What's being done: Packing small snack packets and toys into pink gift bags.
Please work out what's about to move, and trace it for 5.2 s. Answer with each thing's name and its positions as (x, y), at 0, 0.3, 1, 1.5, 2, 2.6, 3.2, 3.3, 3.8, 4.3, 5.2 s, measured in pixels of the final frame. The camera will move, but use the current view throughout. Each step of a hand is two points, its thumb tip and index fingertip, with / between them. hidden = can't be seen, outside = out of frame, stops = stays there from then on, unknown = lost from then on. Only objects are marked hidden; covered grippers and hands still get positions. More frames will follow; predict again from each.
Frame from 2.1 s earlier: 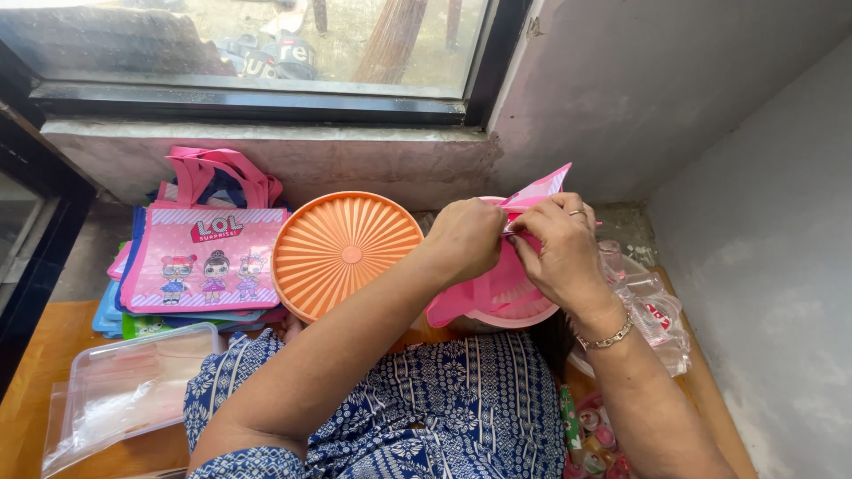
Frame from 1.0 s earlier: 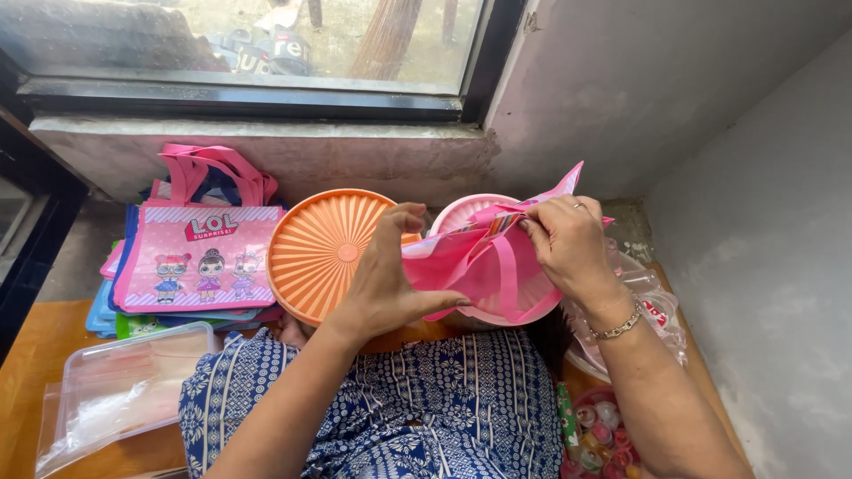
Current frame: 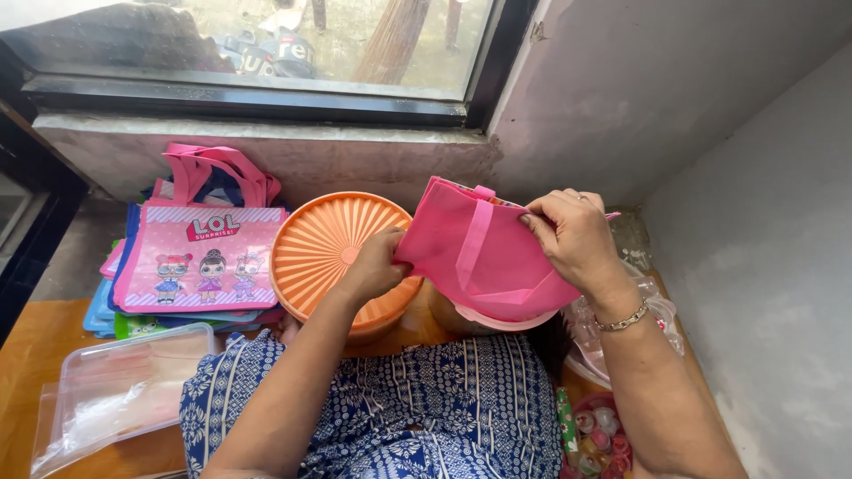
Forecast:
pink LOL gift bag: (490, 250) (488, 252) (489, 251) (492, 250) (494, 268) (504, 268) (502, 269) (499, 268) (496, 263) (492, 262) (499, 273)
left hand: (414, 270)/(417, 256) (416, 280)/(409, 259) (407, 262)/(409, 232) (463, 234)/(433, 186) (467, 248)/(452, 237) (486, 246)/(471, 224) (546, 225)/(542, 212) (546, 226)/(542, 208) (502, 202)/(482, 202) (493, 200)/(479, 206) (496, 236)/(492, 229)
right hand: (523, 216)/(525, 218) (526, 220)/(525, 223) (527, 228)/(526, 232) (526, 223)/(526, 229) (509, 241)/(521, 248) (587, 250)/(600, 208) (536, 261)/(581, 195) (536, 253)/(559, 218) (557, 242)/(566, 236) (566, 268)/(568, 264) (598, 265)/(594, 273)

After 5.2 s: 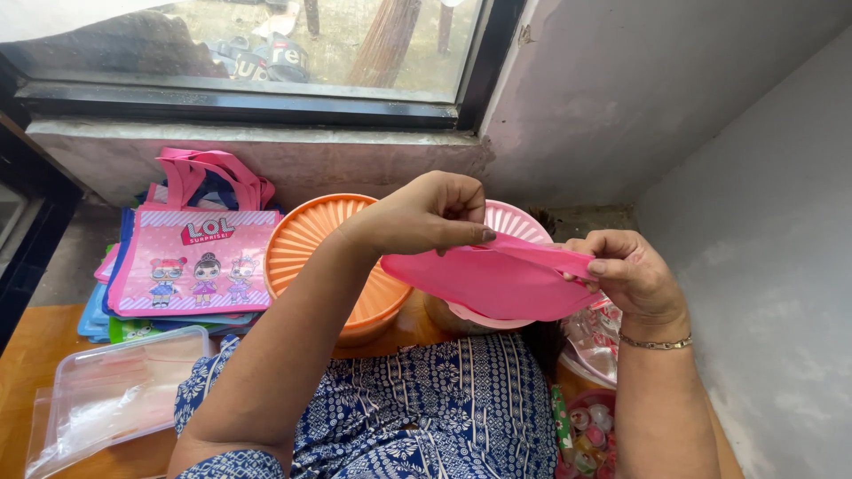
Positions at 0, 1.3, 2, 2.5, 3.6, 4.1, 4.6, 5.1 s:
pink LOL gift bag: (490, 274) (500, 261) (492, 238) (473, 253) (440, 224) (441, 231) (442, 241) (481, 264)
brown feather duster with green handle: (542, 346) (542, 346) (627, 288) (527, 267) (531, 265) (523, 261) (496, 255) (529, 269)
left hand: (486, 238)/(481, 230) (451, 253)/(446, 217) (455, 194)/(463, 198) (453, 209)/(463, 232) (375, 216)/(401, 215) (376, 229)/(401, 225) (403, 245)/(418, 233) (523, 211)/(482, 197)
right hand: (588, 264)/(584, 273) (560, 355)/(571, 361) (580, 376)/(572, 388) (507, 360)/(510, 334) (526, 347)/(529, 311) (532, 343)/(532, 307) (510, 353)/(509, 316) (518, 361)/(524, 326)

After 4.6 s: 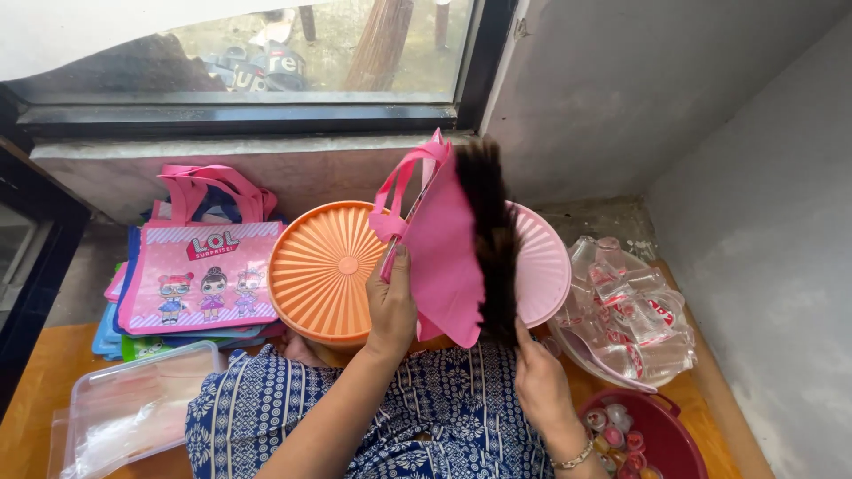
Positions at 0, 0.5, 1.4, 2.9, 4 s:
pink LOL gift bag: (442, 246) (482, 268) (506, 245) (473, 221) (473, 226)
brown feather duster with green handle: (495, 259) (519, 270) (604, 275) (513, 263) (516, 255)
left hand: (403, 253)/(418, 239) (522, 212)/(480, 200) (517, 173)/(506, 177) (479, 244)/(482, 223) (466, 245)/(473, 232)
right hand: (519, 356)/(516, 318) (527, 363)/(532, 327) (591, 370)/(599, 343) (530, 371)/(526, 332) (529, 353)/(531, 321)

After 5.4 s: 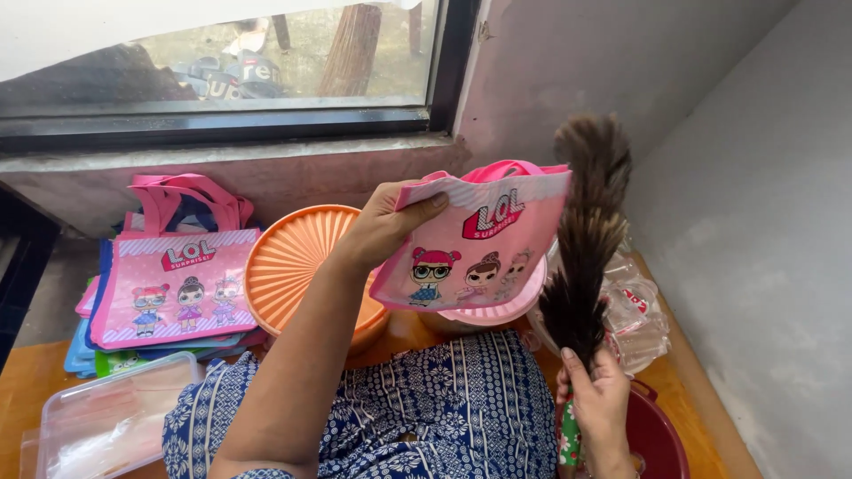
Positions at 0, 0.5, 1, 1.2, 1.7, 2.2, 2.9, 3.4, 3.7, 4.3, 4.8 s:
pink LOL gift bag: (473, 239) (461, 251) (473, 256) (468, 256) (442, 248) (438, 252) (428, 240) (418, 245) (407, 247) (396, 246) (439, 240)
brown feather duster with green handle: (584, 255) (561, 269) (583, 276) (584, 285) (597, 282) (532, 265) (505, 250) (510, 255) (467, 263) (460, 262) (412, 273)
left hand: (441, 205)/(454, 198) (429, 200)/(402, 160) (517, 217)/(479, 205) (489, 217)/(496, 197) (461, 199)/(451, 197) (421, 219)/(417, 226) (394, 212)/(406, 210) (372, 221)/(386, 223) (358, 225)/(372, 223) (351, 227)/(365, 232) (394, 241)/(390, 228)
right hand: (567, 356)/(566, 351) (544, 366)/(543, 359) (559, 381)/(561, 368) (572, 391)/(569, 379) (598, 397)/(598, 372) (529, 362)/(530, 331) (509, 373)/(512, 327) (517, 369)/(518, 326) (495, 368)/(491, 327) (484, 359)/(481, 318) (465, 390)/(454, 343)

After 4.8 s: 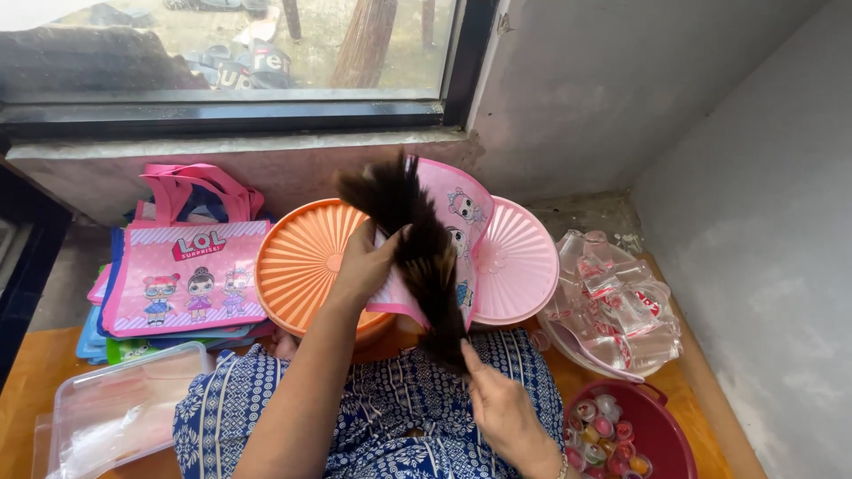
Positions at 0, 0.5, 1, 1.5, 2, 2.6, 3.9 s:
pink LOL gift bag: (450, 233) (418, 243) (415, 244) (394, 206) (348, 212) (274, 232) outside
brown feather duster with green handle: (423, 266) (497, 252) (525, 267) (533, 278) (477, 277) (580, 277) (466, 245)
left hand: (405, 233)/(400, 221) (395, 224)/(402, 223) (386, 219)/(393, 213) (379, 188)/(384, 176) (375, 194)/(382, 194) (286, 237)/(285, 224) outside
right hand: (475, 384)/(464, 337) (512, 374)/(514, 328) (533, 363)/(534, 327) (546, 378)/(550, 342) (515, 392)/(514, 354) (635, 372)/(632, 338) (349, 413)/(341, 397)

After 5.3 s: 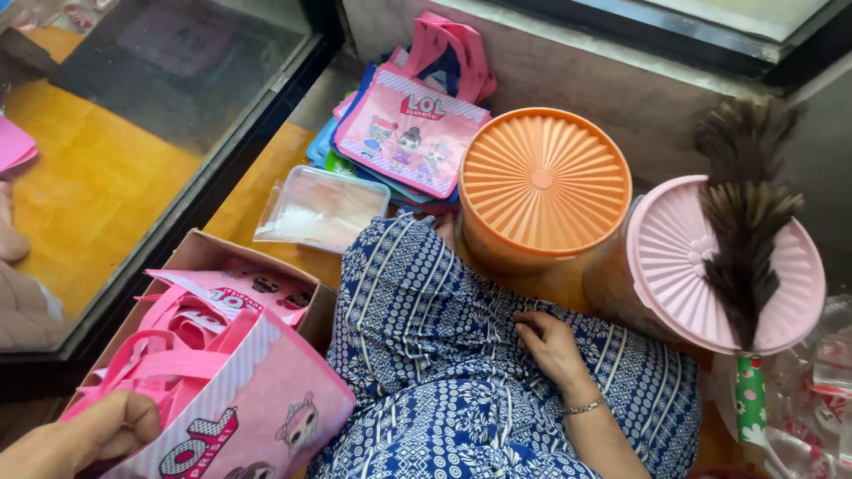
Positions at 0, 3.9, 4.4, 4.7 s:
pink LOL gift bag: (246, 412) (175, 360) hidden hidden
left hand: (129, 429)/(154, 450) (161, 370)/(147, 372) unknown

